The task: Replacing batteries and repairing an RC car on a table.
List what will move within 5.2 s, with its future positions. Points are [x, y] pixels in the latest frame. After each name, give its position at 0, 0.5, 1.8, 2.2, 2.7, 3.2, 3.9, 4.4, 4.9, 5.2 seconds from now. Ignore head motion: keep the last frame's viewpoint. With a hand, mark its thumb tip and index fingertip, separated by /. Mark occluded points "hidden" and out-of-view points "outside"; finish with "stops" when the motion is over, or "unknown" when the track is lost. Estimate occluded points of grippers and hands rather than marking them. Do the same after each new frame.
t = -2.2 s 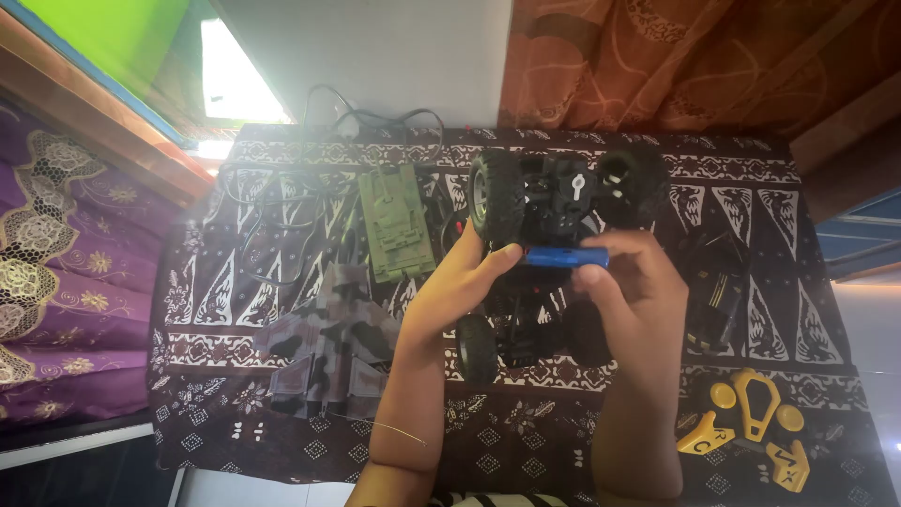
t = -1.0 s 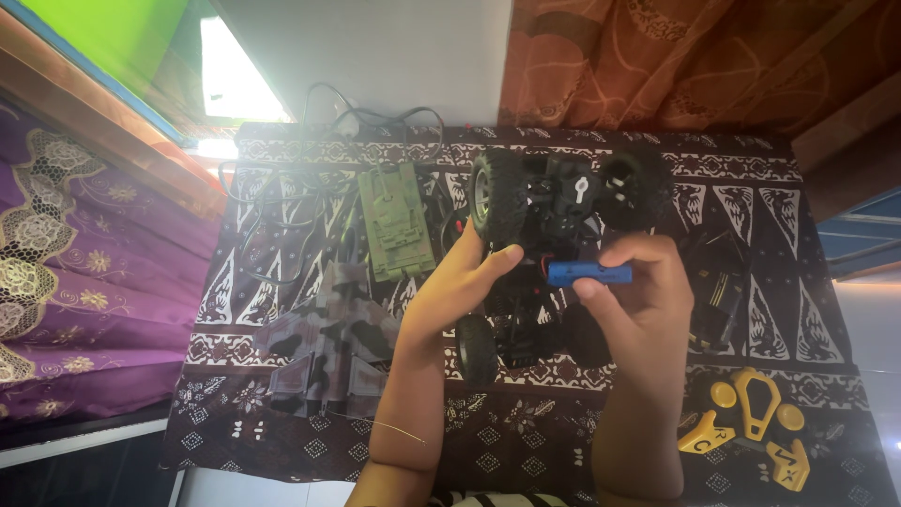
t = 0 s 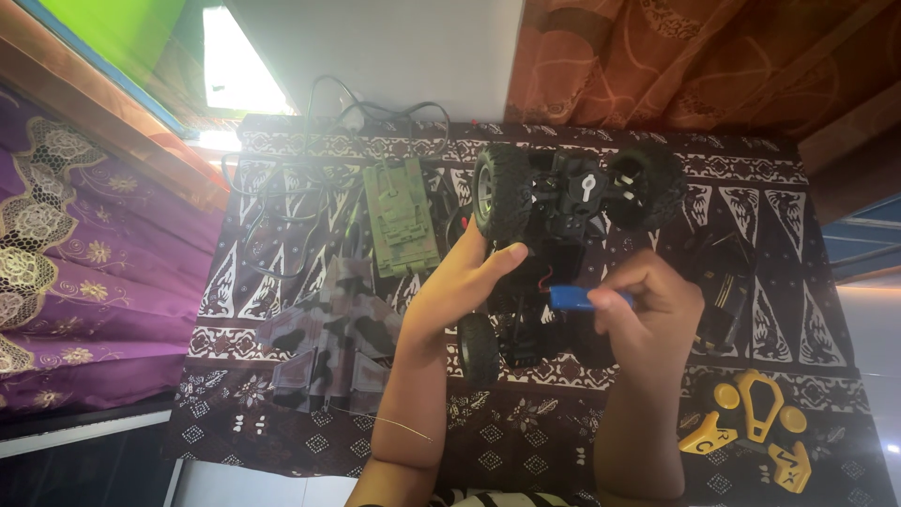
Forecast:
black RC monster truck: [549, 259] [553, 259] [569, 272] [566, 272] [566, 269] [559, 265] stops
blue cylindrical battery: [590, 299] [611, 263] [652, 266] [646, 266] [633, 269] [612, 269] [606, 271] [592, 274] stops
left hand: [520, 248]/[516, 191] [524, 248]/[521, 192] [541, 260]/[535, 195] [536, 257]/[534, 200] stops
right hand: [594, 286]/[609, 296] [606, 270]/[640, 248] [647, 272]/[716, 272] [640, 274]/[702, 267] [628, 276]/[685, 252] [611, 279]/[658, 249] [604, 283]/[654, 247] [590, 290]/[613, 256] [590, 286]/[608, 252] [588, 286]/[607, 252]

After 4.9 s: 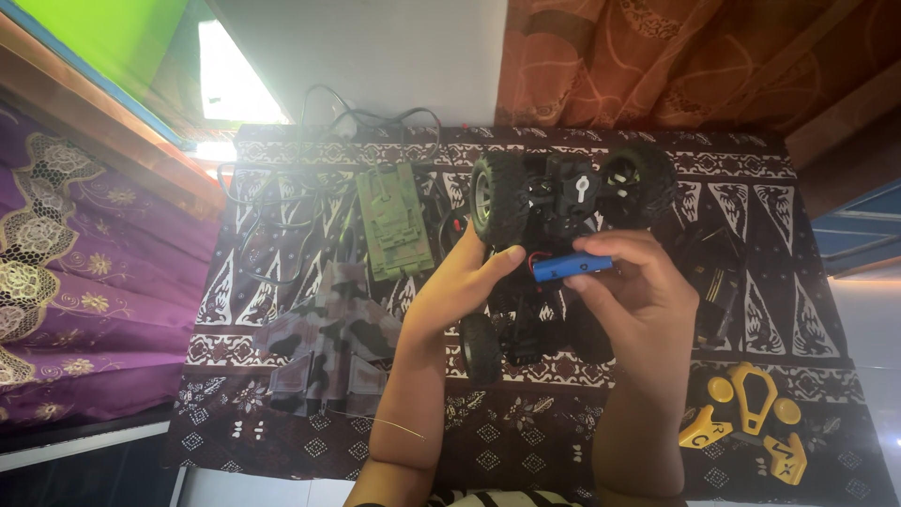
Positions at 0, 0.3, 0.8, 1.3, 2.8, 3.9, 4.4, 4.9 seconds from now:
blue cylindrical battery: [573, 266] [571, 266] [576, 270] [581, 279] [597, 292] [560, 273] [568, 271] [571, 271]
right hand: [574, 279]/[590, 244] [572, 279]/[588, 245] [578, 280]/[601, 258] [592, 276]/[607, 261] [609, 287]/[630, 302] [574, 277]/[573, 249] [585, 277]/[585, 255] [586, 275]/[586, 266]

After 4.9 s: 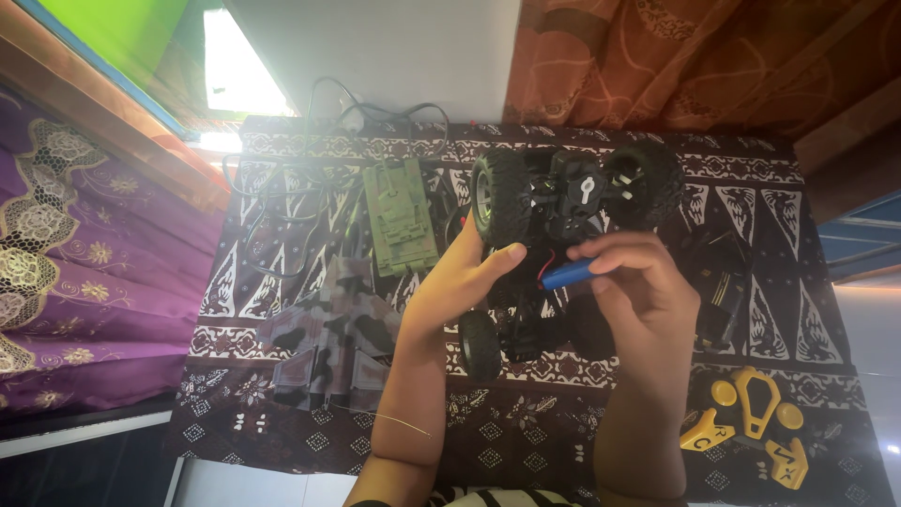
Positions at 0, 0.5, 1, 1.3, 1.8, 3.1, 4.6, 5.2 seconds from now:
blue cylindrical battery: [579, 272] [576, 273] [573, 275] [568, 278] [562, 279] [542, 269] [552, 276] [548, 276]
left hand: [519, 249]/[510, 193] [520, 248]/[512, 191] [518, 248]/[512, 192] [519, 249]/[511, 189] [519, 247]/[514, 187] [513, 245]/[509, 187] [530, 284]/[521, 210] [529, 274]/[509, 192]
right hand: [593, 276]/[594, 267] [594, 280]/[592, 261] [586, 279]/[592, 258] [580, 282]/[593, 260] [573, 284]/[590, 263] [546, 286]/[559, 255] [564, 285]/[570, 259] [558, 295]/[563, 268]

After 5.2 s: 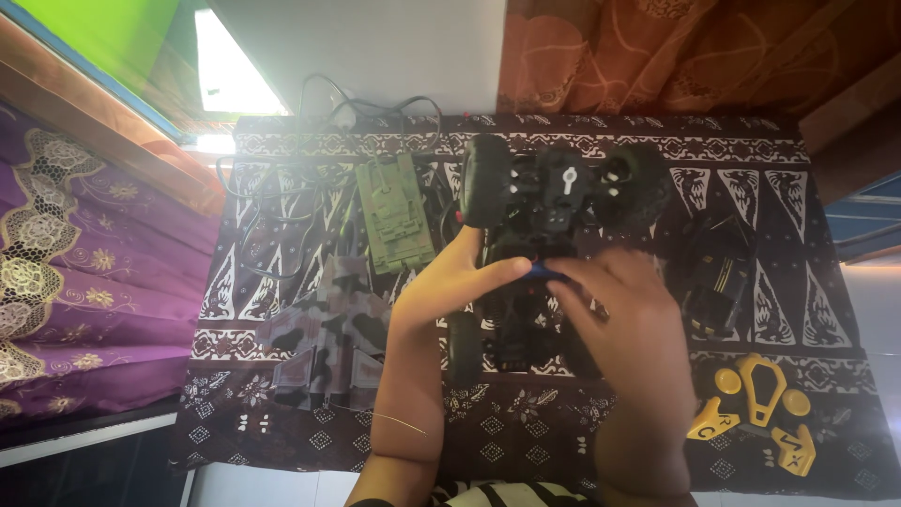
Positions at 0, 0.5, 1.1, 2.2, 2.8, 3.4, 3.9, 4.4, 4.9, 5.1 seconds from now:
black RC monster truck: [536, 256] [540, 254] [542, 254] [529, 261] [518, 253] [481, 255] [484, 259] [487, 260] [505, 256] [531, 270]
blue cylindrical battery: [541, 269] [536, 262] [542, 264] [531, 270] [524, 269] [482, 263] [488, 267] [490, 267] [508, 264] [535, 282]
left hand: [522, 267]/[501, 184] [531, 276]/[507, 184] [526, 271]/[502, 184] [520, 289]/[522, 217] [505, 273]/[486, 203] [465, 261]/[445, 219] [468, 262]/[456, 227] [471, 263]/[462, 232] [488, 253]/[483, 212] [516, 272]/[494, 191]
right hand: [551, 288]/[555, 261] [541, 270]/[552, 251] [546, 274]/[556, 253] [553, 267]/[549, 250] [546, 268]/[546, 244] [550, 280]/[544, 266] [538, 318]/[530, 298] [534, 321]/[526, 304] [642, 273]/[649, 248] [639, 288]/[648, 256]

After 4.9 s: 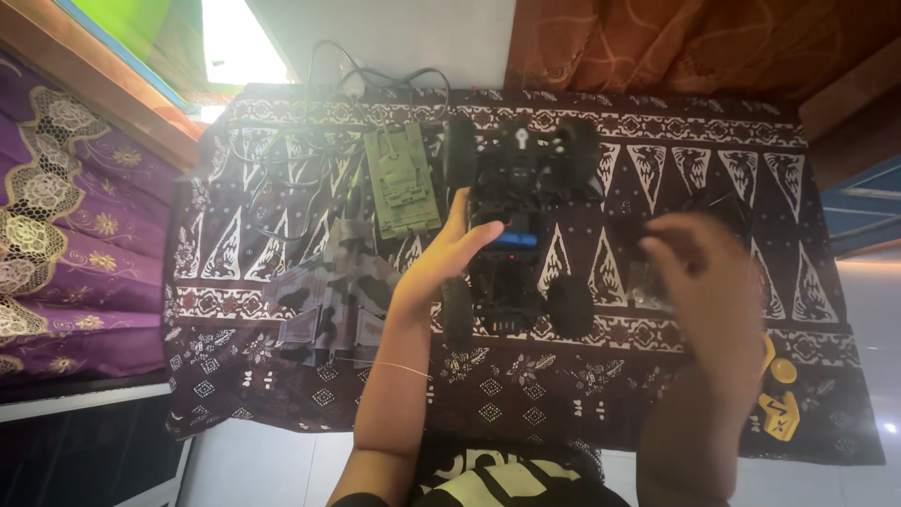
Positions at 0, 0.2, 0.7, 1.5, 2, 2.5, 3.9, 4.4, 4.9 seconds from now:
black RC monster truck: [512, 231] [540, 242] [558, 246] [553, 245] stops
blue cylindrical battery: [515, 239] [543, 253] hidden hidden hidden hidden hidden hidden hidden
black battery cover: [629, 234] [622, 235] [562, 248] [545, 246] [543, 233] [544, 236] [544, 249] stops
left hand: [496, 226]/[492, 189] [526, 241]/[506, 164] [534, 228]/[519, 186] [532, 223]/[520, 180] [525, 216]/[513, 166] [527, 229]/[519, 169] [523, 213]/[509, 173] stops
right hand: [647, 247]/[656, 223] [646, 258]/[656, 227] [593, 253]/[593, 238] [572, 244]/[568, 224] [565, 231]/[563, 212] [567, 230]/[572, 221] [581, 249]/[582, 233] [572, 248]/[574, 231] [575, 242]/[574, 227]

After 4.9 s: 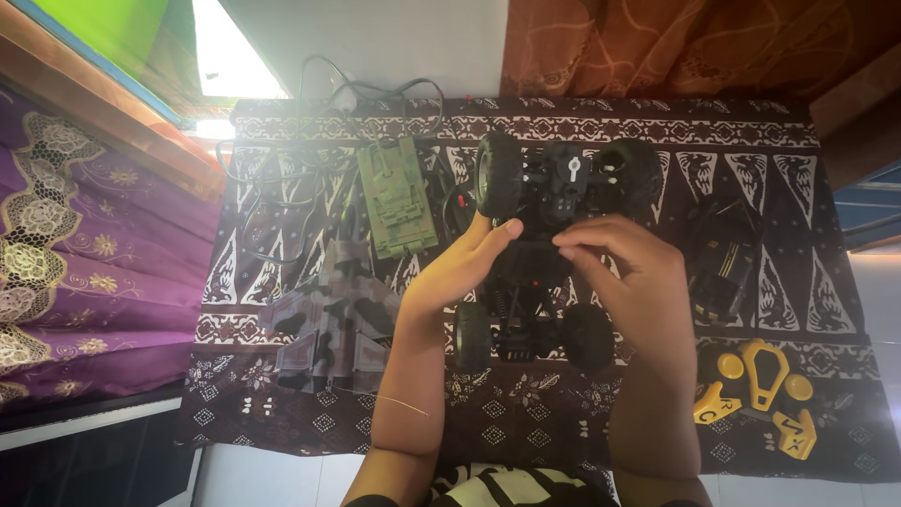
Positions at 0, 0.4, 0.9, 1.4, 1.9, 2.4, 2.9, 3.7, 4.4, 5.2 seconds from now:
black RC monster truck: [542, 249] [543, 250] [544, 250] [543, 251] [543, 251] [539, 255] [537, 263] [498, 264] [478, 278] [510, 240]
black battery cover: [532, 256] [534, 257] [536, 258] [534, 256] [534, 258] [532, 260] [531, 267] [491, 272] [474, 285] [504, 246]
left hand: [514, 222]/[501, 178] [515, 222]/[501, 178] [515, 223]/[502, 182] [513, 222]/[500, 178] [514, 222]/[498, 182] [518, 239]/[507, 183] [524, 262]/[509, 187] [480, 261]/[451, 203] [470, 282]/[441, 242] [494, 238]/[469, 169]
right hand: [565, 251]/[563, 237] [574, 252]/[569, 239] [580, 252]/[575, 240] [574, 248]/[569, 234] [574, 249]/[570, 237] [563, 255]/[560, 237] [548, 264]/[550, 242] [502, 275]/[494, 250] [530, 291]/[530, 292] [577, 245]/[583, 231]

